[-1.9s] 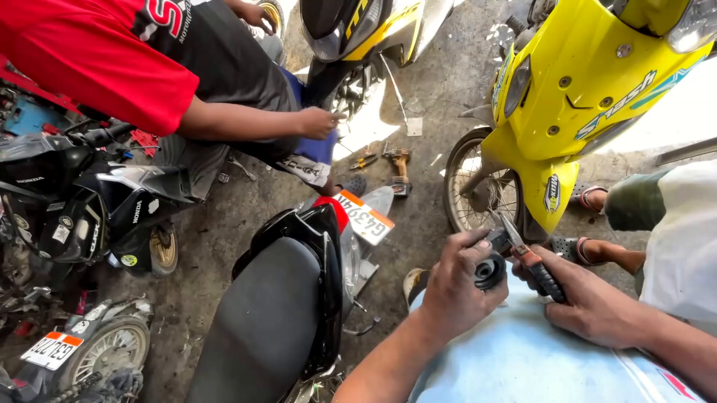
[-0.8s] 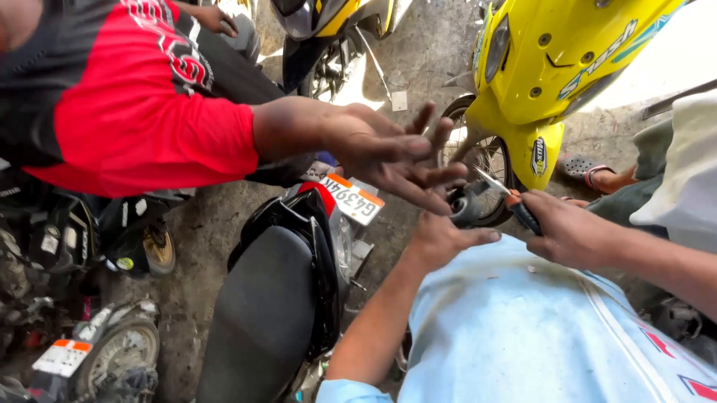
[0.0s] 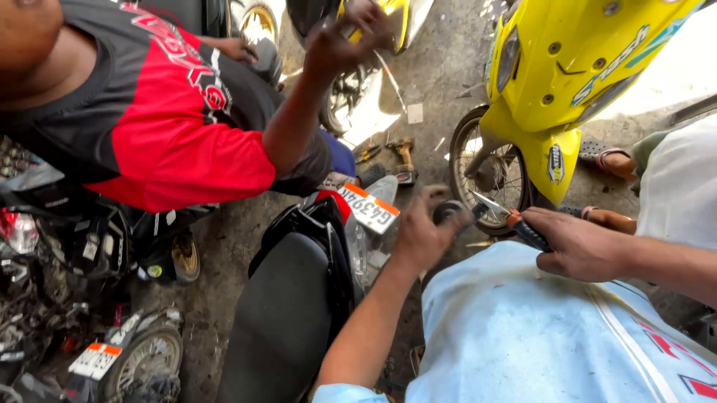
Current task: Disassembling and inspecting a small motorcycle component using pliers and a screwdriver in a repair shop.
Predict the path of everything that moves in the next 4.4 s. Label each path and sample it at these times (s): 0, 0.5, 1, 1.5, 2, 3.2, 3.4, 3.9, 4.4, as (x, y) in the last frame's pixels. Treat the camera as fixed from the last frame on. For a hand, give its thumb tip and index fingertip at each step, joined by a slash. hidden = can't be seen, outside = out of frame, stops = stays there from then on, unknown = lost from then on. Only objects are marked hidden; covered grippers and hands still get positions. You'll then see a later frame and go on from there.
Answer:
orange-handled long-nose pliers: (515, 221) (520, 227) (522, 223) (532, 237) (539, 243) (537, 238) (524, 235) (541, 217) (544, 261)
round black gear housing: (451, 215) (474, 246) (480, 240) (464, 250) (467, 255) (461, 235) (461, 232) (461, 234) (461, 262)
small black sleeve fitting: (478, 209) (481, 216) (484, 213) (489, 231) (495, 239) (487, 226) (486, 223) hidden hidden
left hand: (470, 213)/(448, 195) (488, 234)/(503, 225) (501, 242)/(477, 212) (468, 237)/(485, 230) (466, 239)/(481, 234) (492, 255)/(471, 205) (484, 239)/(476, 217) (474, 249)/(470, 233) (487, 279)/(477, 253)
right hand: (543, 262)/(516, 235) (549, 270)/(520, 239) (548, 269)/(522, 240) (574, 279)/(532, 230) (579, 284)/(537, 239) (561, 282)/(530, 228) (556, 282)/(511, 233) (594, 243)/(536, 215) (592, 271)/(550, 268)

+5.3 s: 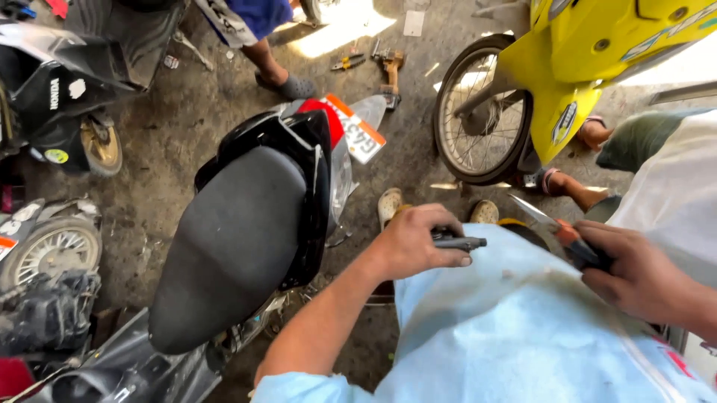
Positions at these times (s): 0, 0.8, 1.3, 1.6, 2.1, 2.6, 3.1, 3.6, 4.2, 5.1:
orange-handled long-nose pliers: (566, 234) (425, 174) (434, 180) stops
round black gear housing: (453, 242) (399, 178) (413, 178) (404, 189) (408, 170) (408, 152) (403, 139) (401, 134) (406, 123) (402, 168)
small black sleeve fitting: (476, 242) (435, 198) (426, 189) (435, 193) (420, 180) hidden hidden hidden hidden hidden
left hand: (467, 264)/(459, 238) (406, 180)/(399, 178) (415, 188)/(416, 176) (409, 198)/(408, 196) (409, 184)/(411, 178) (413, 165)/(412, 157) (404, 146)/(403, 138) (403, 141)/(401, 132) (407, 129)/(406, 119) (405, 174)/(401, 163)
right hand: (591, 272)/(592, 264) (425, 186)/(430, 182) (418, 181)/(421, 191) (435, 192)/(436, 197) (417, 183)/(422, 179) (424, 180)/(417, 169) (429, 199)/(433, 195) (438, 189)/(441, 188) (404, 149)/(407, 133) (434, 208)/(438, 202)

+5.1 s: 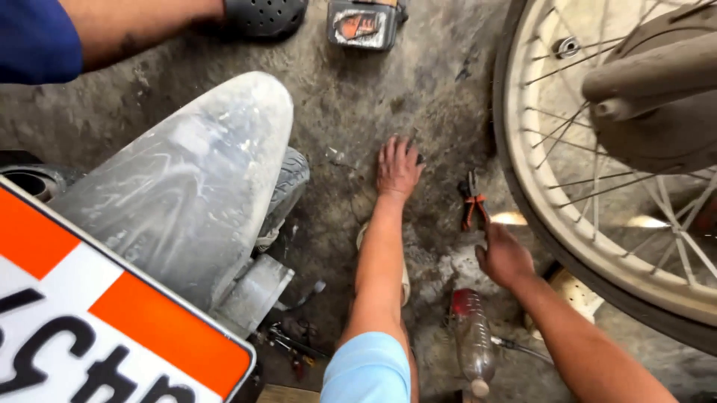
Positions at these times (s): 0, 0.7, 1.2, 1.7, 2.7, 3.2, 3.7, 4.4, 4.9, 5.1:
left hand: (424, 164)/(416, 145) outside outside outside outside outside outside outside outside outside
right hand: (476, 248)/(485, 230) (537, 384)/(539, 359) (616, 370)/(595, 323) (434, 387)/(434, 337) outside outside outside outside outside outside

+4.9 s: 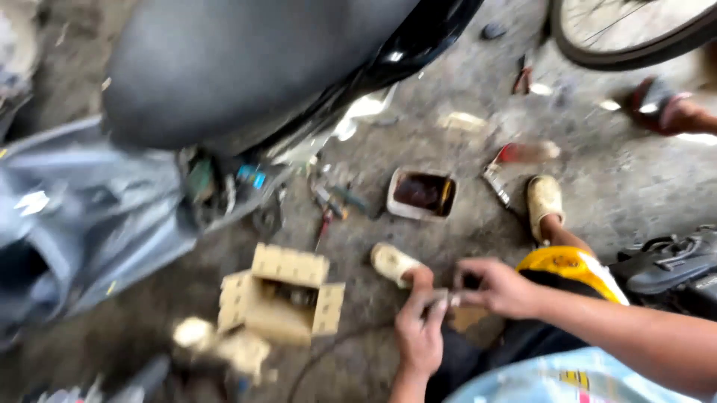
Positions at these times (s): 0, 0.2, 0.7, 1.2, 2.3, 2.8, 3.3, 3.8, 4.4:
small torn cardboard strip: (441, 296) (496, 310) outside outside hidden hidden hidden hidden outside
left hand: (440, 300)/(445, 297) (498, 305)/(500, 304) outside outside outside unknown
right hand: (450, 298)/(462, 293) (509, 303)/(512, 298) (391, 302)/(377, 298) (268, 327)/(265, 310) outside outside outside outside outside

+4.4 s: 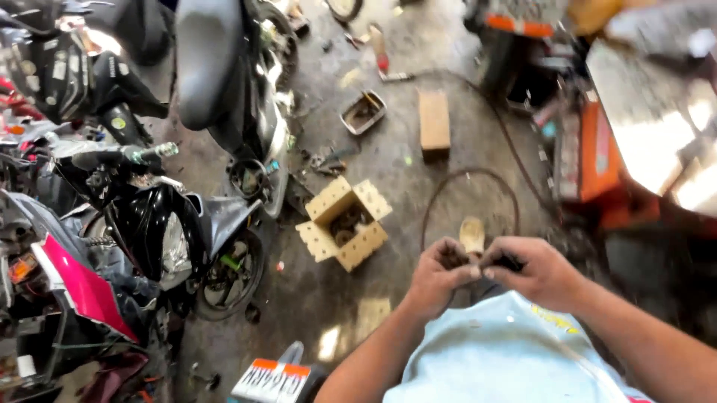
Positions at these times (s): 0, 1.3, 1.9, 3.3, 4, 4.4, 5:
yellow-handled screwdriver: (504, 263) outside outside (353, 8) stops
small torn cardboard strip: (470, 261) outside outside (343, 8) stops
left hand: (477, 264)/(463, 252) outside outside (342, 9)/(340, 10) stops
right hand: (484, 266)/(486, 262) outside outside (356, 8)/(346, 9) (354, 5)/(346, 7) (355, 8)/(347, 9) (352, 11)/(347, 12)

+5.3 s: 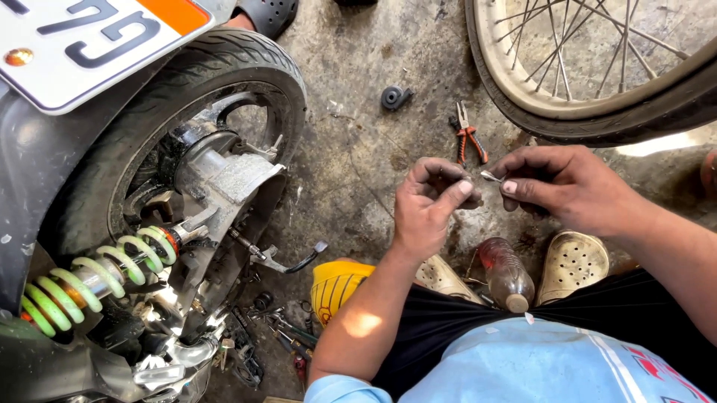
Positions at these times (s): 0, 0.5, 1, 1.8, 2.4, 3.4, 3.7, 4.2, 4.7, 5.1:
yellow-handled screwdriver: (529, 181) (527, 195) (527, 192) (536, 190) (602, 180) (540, 183) (536, 196) (539, 194) (644, 171) (716, 200)
small torn cardboard strip: (490, 176) (489, 198) (488, 197) hidden hidden hidden hidden hidden hidden hidden
left hand: (470, 187)/(461, 175) (484, 203)/(481, 192) (479, 199)/(480, 204) (490, 185)/(494, 186) (448, 162)/(445, 152) (493, 199)/(495, 189) (495, 200)/(496, 193) (505, 201)/(503, 199) (463, 142)/(457, 146) (515, 122)/(511, 117)
right hand: (504, 190)/(490, 180) (506, 207)/(493, 200) (497, 209)/(490, 189) (504, 187)/(498, 172) (580, 141)/(585, 127) (513, 201)/(513, 177) (507, 205)/(500, 191) (519, 200)/(511, 185) (654, 104)/(664, 75) outside

